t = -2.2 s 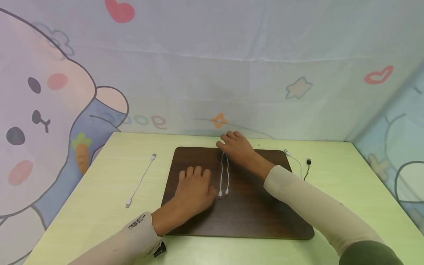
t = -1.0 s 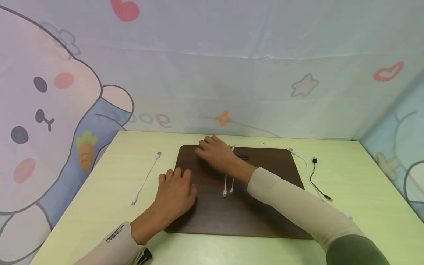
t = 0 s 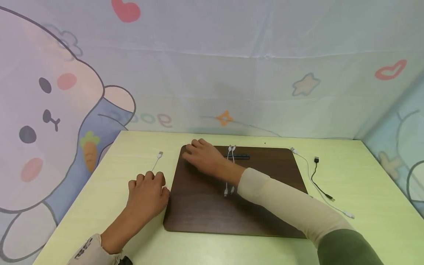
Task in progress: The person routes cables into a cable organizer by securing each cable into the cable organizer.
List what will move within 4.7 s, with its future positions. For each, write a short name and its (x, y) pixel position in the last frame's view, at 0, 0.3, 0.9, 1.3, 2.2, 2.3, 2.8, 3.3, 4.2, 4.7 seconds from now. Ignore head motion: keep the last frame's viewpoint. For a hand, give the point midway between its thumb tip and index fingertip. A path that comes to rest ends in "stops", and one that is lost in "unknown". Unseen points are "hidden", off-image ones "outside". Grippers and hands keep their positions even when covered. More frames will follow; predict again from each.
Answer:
short white USB cable: (154, 168) (154, 168) (154, 168) (154, 168) (142, 180) (141, 180) (144, 178) (153, 177) (157, 176) (160, 172)
left hand: (166, 185) (159, 189) (152, 188) (142, 195) (136, 198) (136, 198) (141, 198) (145, 198) (146, 197) (153, 195)
right hand: (190, 154) (187, 156) (181, 157) (180, 156) (176, 157) (175, 157) (171, 155) (168, 157) (171, 158) (175, 154)

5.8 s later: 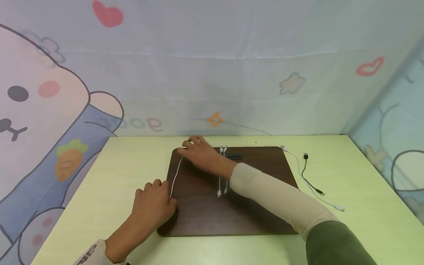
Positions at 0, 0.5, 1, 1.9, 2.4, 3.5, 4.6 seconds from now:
short white USB cable: (176, 174) (185, 173) (193, 173) (208, 173) (216, 170) (230, 170) (230, 169)
left hand: (170, 194) (177, 194) (184, 194) (201, 195) (212, 192) (231, 190) (230, 189)
right hand: (186, 152) (194, 150) (200, 149) (213, 151) (218, 150) (228, 148) (228, 148)

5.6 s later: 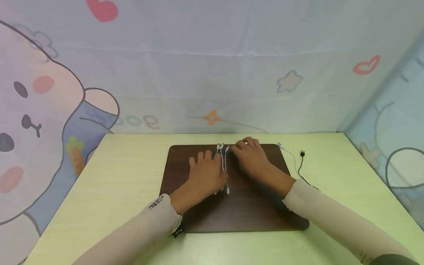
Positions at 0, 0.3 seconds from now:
left hand: (220, 167) (215, 157)
right hand: (233, 151) (239, 160)

